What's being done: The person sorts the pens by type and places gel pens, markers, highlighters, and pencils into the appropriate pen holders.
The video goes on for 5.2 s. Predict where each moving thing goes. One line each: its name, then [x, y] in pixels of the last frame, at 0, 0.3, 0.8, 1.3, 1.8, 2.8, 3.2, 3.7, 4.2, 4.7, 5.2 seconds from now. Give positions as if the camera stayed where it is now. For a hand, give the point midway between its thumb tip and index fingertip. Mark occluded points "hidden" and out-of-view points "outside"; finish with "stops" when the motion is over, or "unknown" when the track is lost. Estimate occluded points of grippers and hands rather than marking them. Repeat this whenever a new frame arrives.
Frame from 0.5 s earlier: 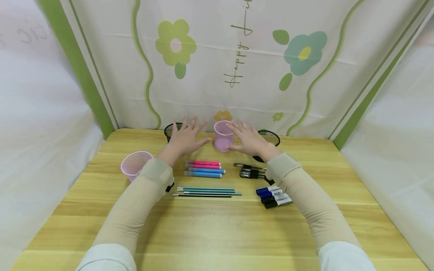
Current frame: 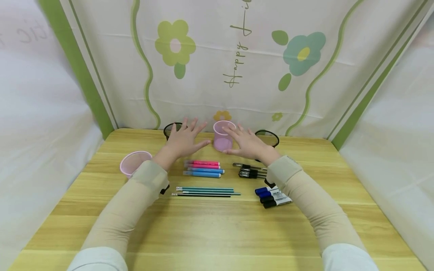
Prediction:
right hand: [223, 139] [220, 145] [218, 149] [218, 155] [215, 160] [208, 170] [205, 176] [202, 185] [201, 189] stops

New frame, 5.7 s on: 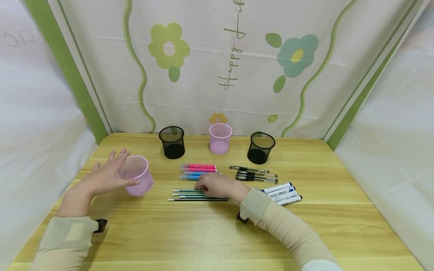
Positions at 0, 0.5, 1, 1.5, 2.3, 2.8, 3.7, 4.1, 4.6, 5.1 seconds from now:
teal pencil with white eraser: [200, 190] [200, 187] [198, 175] [191, 165] [177, 154] [168, 147] [155, 153] [145, 166] stops
right hand: [198, 193] [198, 190] [196, 179] [190, 168] [176, 157] [166, 150] [152, 155] [155, 155] [159, 156] [165, 163]

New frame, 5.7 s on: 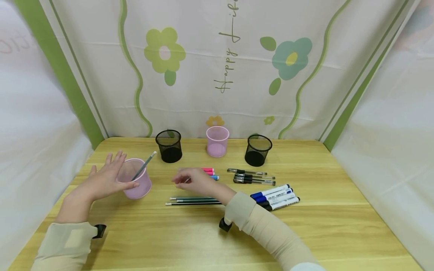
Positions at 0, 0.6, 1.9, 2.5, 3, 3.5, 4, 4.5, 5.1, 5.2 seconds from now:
teal pencil with white eraser: [199, 199] [199, 199] [199, 199] [198, 198] [197, 197] [197, 196] [194, 182] [188, 165] [179, 153] [178, 151]
right hand: [173, 185] [186, 194] [194, 199] [193, 200] [194, 201] [196, 200] [191, 184] [184, 165] [177, 154] [176, 152]

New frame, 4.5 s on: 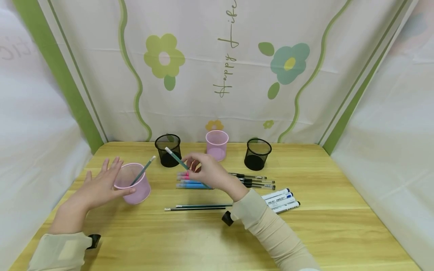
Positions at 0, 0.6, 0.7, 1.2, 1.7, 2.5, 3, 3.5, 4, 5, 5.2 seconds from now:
teal pencil with white eraser: [187, 169] [178, 156] [177, 155] [165, 152] [156, 155] [139, 177] stops
right hand: [183, 169] [176, 158] [175, 156] [163, 151] [155, 154] [148, 162] [153, 164] [164, 172] [172, 182] [192, 203] [193, 204]

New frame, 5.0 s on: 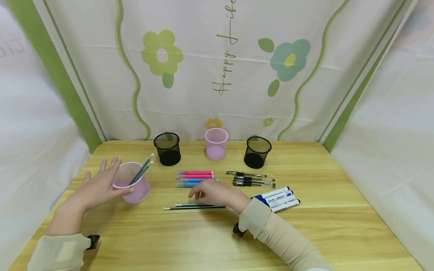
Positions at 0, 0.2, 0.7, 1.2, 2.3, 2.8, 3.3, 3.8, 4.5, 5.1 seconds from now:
teal pencil with white eraser: [205, 205] [205, 205] [205, 205] [205, 205] [205, 204] [206, 203] [206, 197] [203, 186] [192, 172] [181, 151]
right hand: [192, 202] [192, 203] [192, 205] [193, 205] [192, 205] [197, 206] [197, 200] [194, 186] [184, 169] [177, 149]

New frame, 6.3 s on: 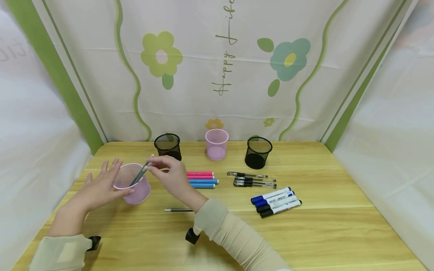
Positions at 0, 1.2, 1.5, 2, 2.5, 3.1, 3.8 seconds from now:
right hand: [145, 165] [161, 175] [167, 182] [177, 192] [188, 206] [191, 210] [192, 209]

